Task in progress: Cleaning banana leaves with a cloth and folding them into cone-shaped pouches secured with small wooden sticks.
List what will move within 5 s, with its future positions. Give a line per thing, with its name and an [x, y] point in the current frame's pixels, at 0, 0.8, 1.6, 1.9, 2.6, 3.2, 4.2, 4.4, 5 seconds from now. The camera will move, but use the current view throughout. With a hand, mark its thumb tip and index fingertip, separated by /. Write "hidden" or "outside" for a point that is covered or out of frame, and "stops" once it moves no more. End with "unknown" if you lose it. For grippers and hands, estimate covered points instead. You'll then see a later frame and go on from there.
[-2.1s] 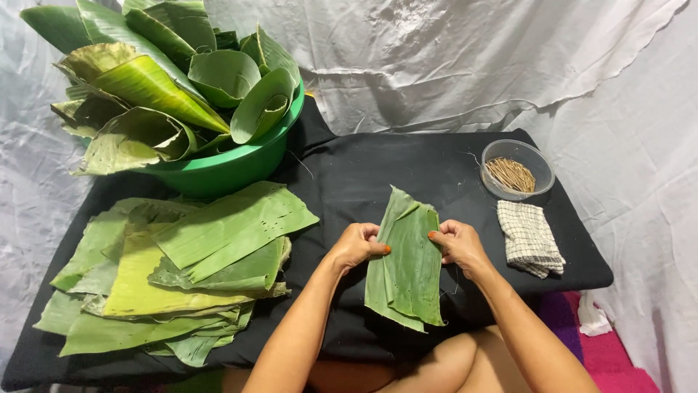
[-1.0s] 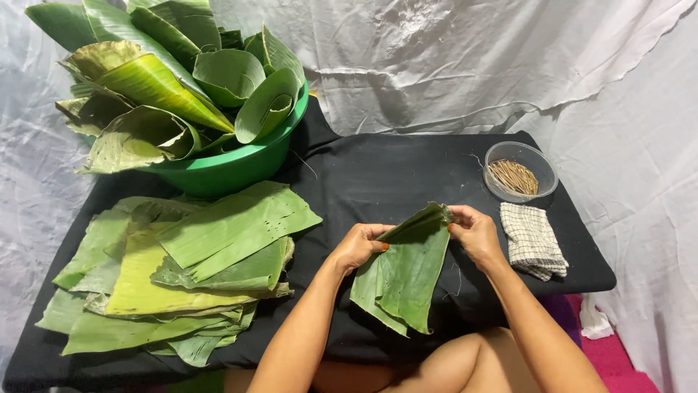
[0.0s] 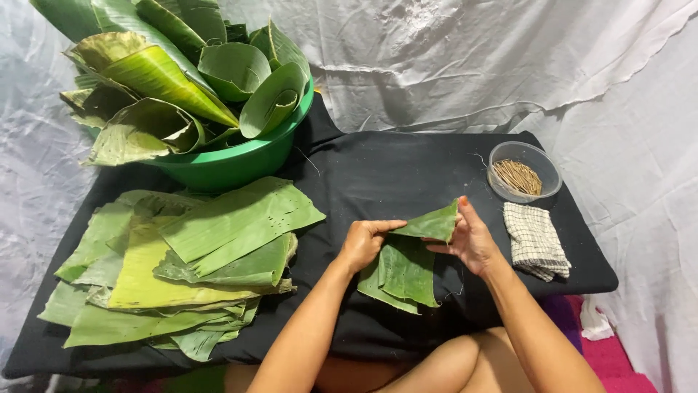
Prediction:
layered dark green banana leaf wrapper: [410, 254] [412, 252] [418, 253] [418, 252] [417, 252] [418, 252] [422, 246] [418, 255] [419, 247]
right hand: [468, 196]/[433, 214] [435, 236]/[433, 223] [437, 236]/[440, 226] [441, 236]/[446, 222] [438, 241]/[437, 235] [442, 244]/[438, 237] [443, 238]/[439, 232] [435, 243]/[433, 236] [442, 247]/[441, 210]

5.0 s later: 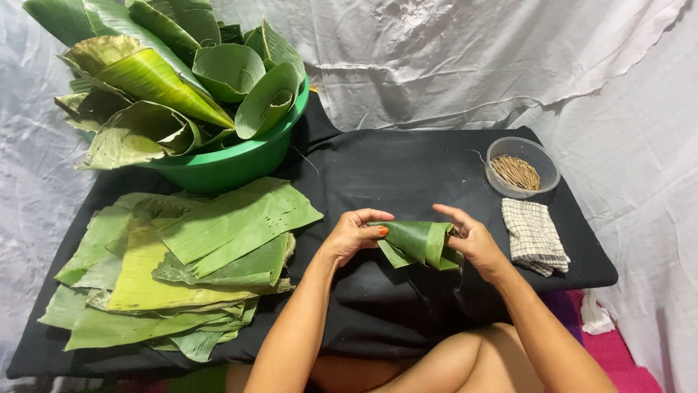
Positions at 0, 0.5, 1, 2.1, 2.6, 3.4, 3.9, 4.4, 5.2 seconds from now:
layered dark green banana leaf wrapper: [416, 242] [418, 241] [411, 244] [374, 205] [386, 202] [389, 224] [406, 217] [451, 233] [501, 172]
left hand: [385, 231]/[389, 215] [388, 232]/[394, 226] [401, 249]/[413, 237] [396, 215]/[344, 173] [385, 221]/[369, 188] [383, 213]/[377, 209] [415, 245]/[405, 210] [467, 255]/[429, 191] [501, 177]/[504, 162]
right hand: [438, 241]/[437, 205] [446, 237]/[438, 223] [429, 221]/[406, 222] [387, 242]/[401, 206] [411, 234]/[416, 208] [417, 237]/[421, 218] [436, 241]/[439, 224] [477, 254]/[479, 241] [539, 180]/[539, 172]

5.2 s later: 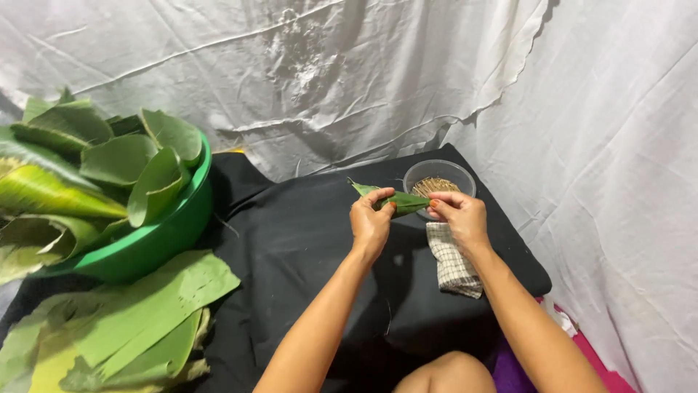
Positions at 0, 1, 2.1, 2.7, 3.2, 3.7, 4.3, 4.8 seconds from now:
layered dark green banana leaf wrapper: [395, 201] [390, 187] [379, 189] [380, 188] [381, 187] [390, 201] stops
small wooden stick: hidden hidden [395, 195] [396, 199] [397, 201] [395, 208] [392, 211] [394, 214]
left hand: [391, 207]/[392, 191] [391, 192]/[388, 179] [395, 199]/[392, 184] [391, 203]/[397, 190] [392, 206]/[399, 193] [383, 204]/[376, 195] [386, 208]/[385, 199] [387, 211]/[386, 200]
right hand: [433, 201]/[432, 193] [416, 201]/[418, 199] [400, 199]/[400, 195] [400, 205]/[401, 203] [402, 209]/[403, 206] [399, 213]/[398, 209] [394, 214]/[396, 213] [398, 217]/[401, 216]

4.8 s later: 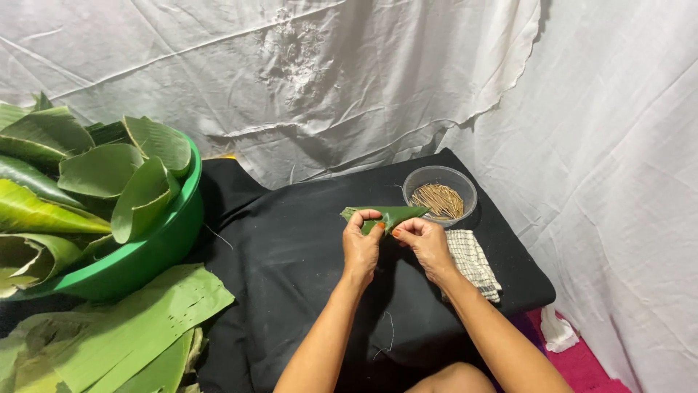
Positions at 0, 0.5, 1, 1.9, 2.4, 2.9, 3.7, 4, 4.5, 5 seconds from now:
layered dark green banana leaf wrapper: [385, 216] [366, 237] [335, 268] [325, 315] [326, 306] [310, 313] [307, 319] stops
left hand: [382, 227]/[380, 215] [362, 252]/[363, 230] [312, 277]/[300, 250] [296, 329]/[298, 300] [287, 339]/[290, 334] [265, 332]/[281, 312] [289, 339]/[292, 335] [282, 336]/[280, 326] [282, 328]/[269, 332] [282, 325]/[272, 331]
right hand: [393, 231]/[396, 230] [391, 244]/[390, 226] [380, 286]/[381, 269] [381, 329]/[373, 330] [376, 328]/[376, 307] [365, 333]/[364, 326] [355, 338]/[353, 320] [355, 339]/[354, 328] [361, 338]/[359, 334] [360, 339]/[359, 334]

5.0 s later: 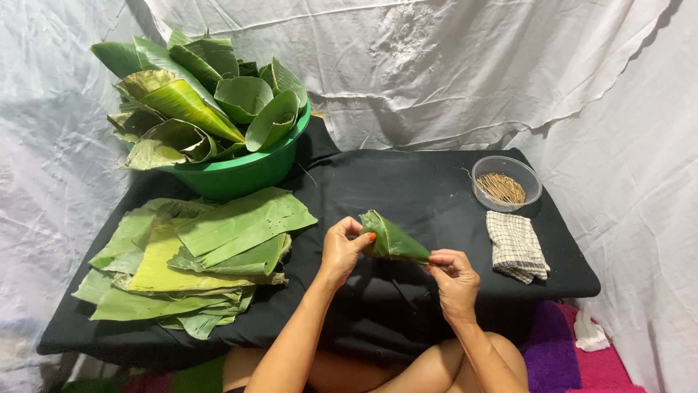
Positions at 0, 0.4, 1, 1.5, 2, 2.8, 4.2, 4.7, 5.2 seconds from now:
layered dark green banana leaf wrapper: [390, 239] [398, 239] [402, 240] [398, 243] [396, 239] [333, 217] [243, 107] [254, 115] [254, 115]
left hand: [372, 237]/[365, 238] [377, 246]/[371, 240] [393, 248]/[386, 227] [384, 255]/[389, 216] [366, 249]/[374, 246] [312, 224]/[314, 220] [218, 113]/[213, 96] [179, 108]/[192, 99] [163, 188]/[168, 171]
right hand: [429, 267]/[431, 261] [422, 267]/[419, 249] [424, 260]/[430, 248] [419, 262]/[423, 245] [423, 263]/[433, 244] [346, 234]/[349, 206] [248, 130]/[248, 81] [256, 134]/[258, 88] [240, 208]/[221, 181]

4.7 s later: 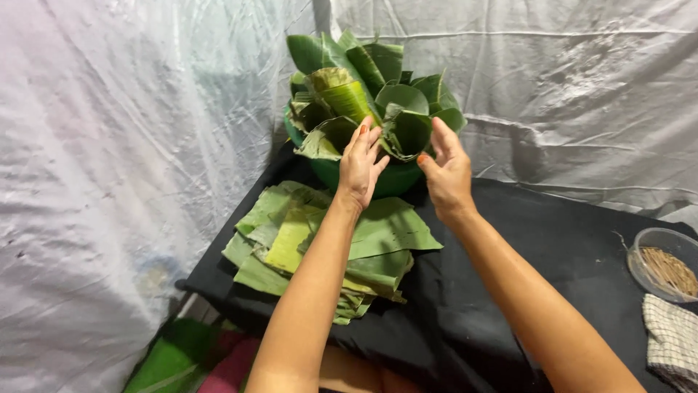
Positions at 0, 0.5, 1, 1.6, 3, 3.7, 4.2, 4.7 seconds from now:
light green banana leaf with small holes: [387, 229] [387, 229] [373, 236] [370, 238] [525, 289] [547, 306] stops
left hand: [364, 124]/[368, 115] [323, 194]/[327, 178] [313, 246]/[307, 228] [327, 249]/[313, 222] [460, 265]/[464, 259] [495, 291]/[485, 260] [487, 298]/[497, 278] [489, 299]/[495, 275]
right hand: [419, 162]/[438, 117] [381, 231]/[373, 200] [345, 293]/[332, 274] [393, 270]/[388, 260] [594, 323]/[601, 311] [612, 346]/[617, 326] [571, 340]/[574, 318] [575, 340]/[577, 318]

